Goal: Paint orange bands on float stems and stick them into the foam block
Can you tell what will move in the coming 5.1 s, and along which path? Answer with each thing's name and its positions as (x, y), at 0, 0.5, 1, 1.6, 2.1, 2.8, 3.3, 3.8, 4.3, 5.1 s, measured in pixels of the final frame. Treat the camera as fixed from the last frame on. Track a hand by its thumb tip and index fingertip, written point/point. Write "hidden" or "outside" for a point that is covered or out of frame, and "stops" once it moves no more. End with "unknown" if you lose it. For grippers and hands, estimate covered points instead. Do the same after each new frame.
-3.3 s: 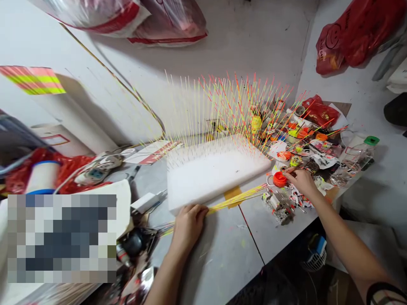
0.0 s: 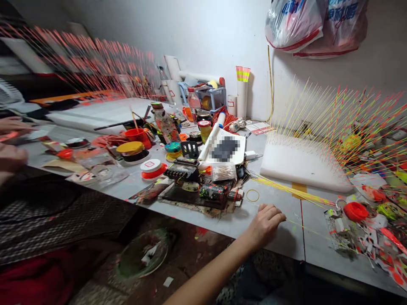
orange-tipped paintbrush: hidden hidden outside outside (368, 273) (362, 268) (360, 267) (360, 268) (368, 275) (345, 263)
thin yellow float stem: (296, 225) (296, 225) (292, 210) (300, 210) (291, 206) (294, 206) (293, 206) (293, 206) (292, 206) (284, 205)
left hand: (277, 217)/(285, 221) (276, 217)/(284, 222) (278, 207)/(283, 209) (288, 207)/(293, 208) (276, 205)/(281, 204) (281, 205)/(283, 205) (281, 205)/(283, 205) (281, 206)/(282, 205) (278, 205)/(282, 205) (270, 203)/(274, 204)

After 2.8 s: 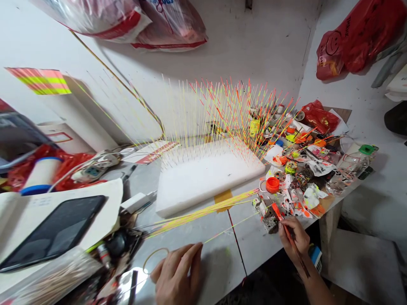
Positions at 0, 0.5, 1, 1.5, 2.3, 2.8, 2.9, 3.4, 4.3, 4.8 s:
orange-tipped paintbrush: (290, 238) (289, 239) (290, 238) (295, 239) (278, 249) (279, 248) (279, 248) (269, 257) (269, 258) (258, 263)
thin yellow float stem: (216, 236) (215, 237) (215, 236) (216, 236) (206, 244) stops
left hand: (197, 251)/(201, 247) (197, 251)/(201, 247) (197, 252)/(201, 247) (195, 252)/(201, 247) (181, 262)/(188, 256) stops
right hand: (282, 226)/(281, 226) (281, 227)/(280, 227) (281, 226)/(280, 225) (286, 226)/(286, 226) (272, 236)/(269, 235) (272, 234)/(271, 233) (273, 235)/(270, 234) (264, 244)/(261, 244) (264, 247)/(260, 247) (254, 251)/(250, 251)

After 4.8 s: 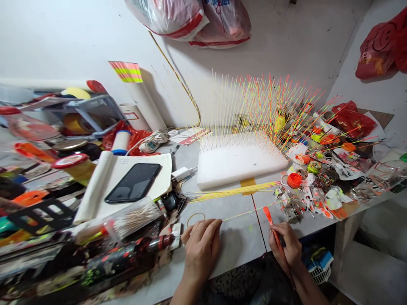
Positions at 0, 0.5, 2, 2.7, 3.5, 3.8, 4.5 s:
orange-tipped paintbrush: (278, 241) (278, 241) (268, 245) (258, 250) (256, 253) (247, 256) (246, 255)
right hand: (274, 231)/(271, 230) (274, 230)/(271, 228) (264, 236)/(261, 233) (256, 241)/(251, 239) (254, 248)/(248, 247) (246, 249)/(240, 248) (244, 246)/(238, 244)

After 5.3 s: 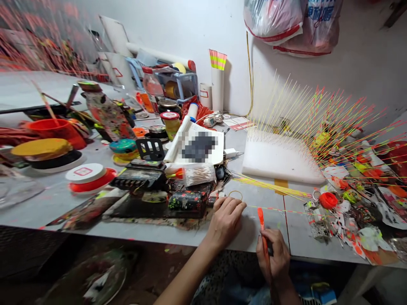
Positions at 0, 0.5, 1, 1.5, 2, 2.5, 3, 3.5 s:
orange-tipped paintbrush: (265, 246) (265, 245) (264, 249) (252, 243) (253, 243) (251, 248) (242, 243) (242, 242)
thin yellow float stem: (259, 208) (259, 208) (259, 208) (255, 208) (255, 207) (254, 207) (248, 207) (249, 207)
left hand: (239, 208)/(247, 207) (240, 208)/(248, 208) (239, 208)/(247, 208) (234, 209)/(243, 208) (235, 208)/(243, 207) (233, 207)/(241, 207) (228, 209)/(236, 206) (227, 209)/(236, 205)
right hand: (263, 240)/(261, 234) (263, 237)/(260, 231) (262, 243)/(259, 237) (252, 237)/(248, 232) (253, 236)/(250, 231) (249, 244)/(244, 241) (242, 238)/(237, 233) (243, 237)/(237, 233)

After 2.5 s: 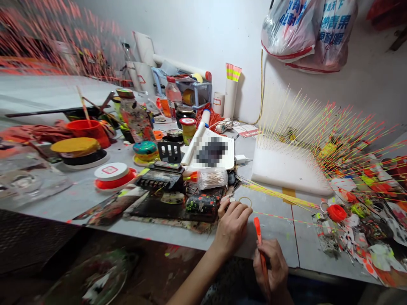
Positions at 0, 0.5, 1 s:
orange-tipped paintbrush: (263, 256) (254, 251) (254, 249)
right hand: (261, 252)/(256, 248) (253, 245)/(249, 240) (254, 244)/(249, 240)

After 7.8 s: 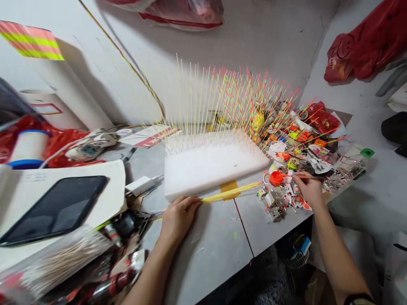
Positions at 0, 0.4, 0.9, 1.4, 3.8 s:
orange-tipped paintbrush: (305, 177) (291, 173) (295, 175) (288, 166) hidden
left hand: (200, 200)/(201, 203) (202, 199)/(203, 201) (197, 200)/(200, 202) (195, 200)/(197, 202) (210, 250)/(220, 246)
right hand: (294, 176)/(293, 177) (280, 172)/(280, 176) (285, 176)/(284, 179) (277, 169)/(282, 174) unknown

